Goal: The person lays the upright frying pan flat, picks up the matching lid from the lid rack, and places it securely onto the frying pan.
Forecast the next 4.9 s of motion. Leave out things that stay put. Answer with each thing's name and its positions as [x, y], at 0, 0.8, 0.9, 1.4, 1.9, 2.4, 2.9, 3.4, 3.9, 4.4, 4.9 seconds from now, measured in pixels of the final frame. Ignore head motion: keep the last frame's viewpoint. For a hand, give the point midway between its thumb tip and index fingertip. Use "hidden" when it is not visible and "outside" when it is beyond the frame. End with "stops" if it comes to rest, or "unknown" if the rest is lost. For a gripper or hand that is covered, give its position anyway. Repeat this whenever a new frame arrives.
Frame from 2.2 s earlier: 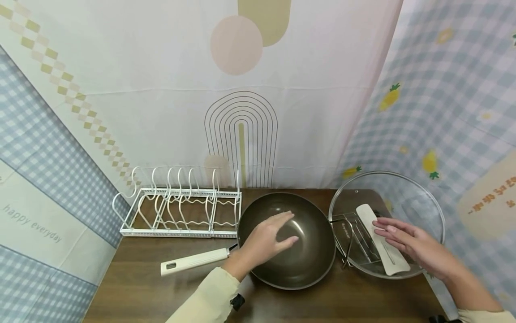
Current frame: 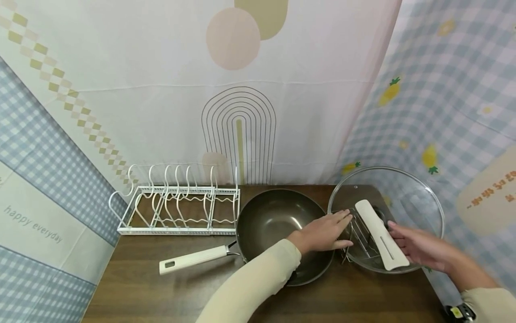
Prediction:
glass lid with white handle: [385, 220] [385, 220] [385, 220] [385, 220] [386, 220] [386, 220] [387, 220] [395, 215] [408, 206] [424, 194] [435, 181]
left hand: [354, 229] [353, 230] [353, 230] [353, 230] [353, 230] [353, 230] [353, 231] [354, 230] [352, 227] [350, 225] [343, 221]
right hand: [391, 228] [376, 234] [376, 237] [373, 242] [374, 243] [374, 244] [374, 245] [381, 240] [391, 234] [405, 225] [413, 213]

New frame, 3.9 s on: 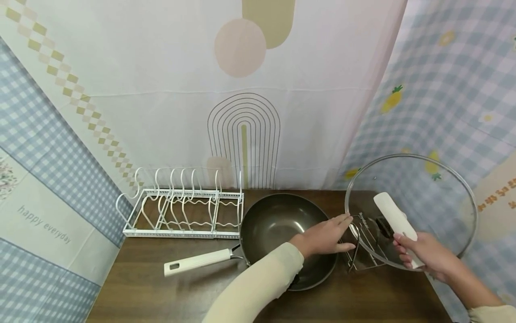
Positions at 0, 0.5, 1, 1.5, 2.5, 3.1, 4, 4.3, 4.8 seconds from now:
glass lid with white handle: [411, 212] [427, 200] [437, 186] [430, 185] [398, 198] [387, 206] [365, 211] [353, 212] [336, 214]
left hand: [355, 232] [352, 229] [345, 226] [331, 221] [286, 227] [252, 239] [230, 252] [231, 253] [225, 258]
right hand: [394, 240] [407, 231] [415, 218] [410, 214] [400, 216] [395, 215] [378, 220] [366, 221] [348, 224]

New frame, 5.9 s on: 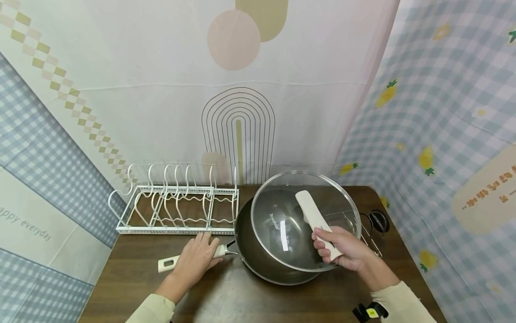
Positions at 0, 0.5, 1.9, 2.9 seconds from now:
glass lid with white handle: [306, 221] [295, 227] [287, 236] [284, 235]
right hand: [317, 234] [306, 241] [298, 250] [294, 249]

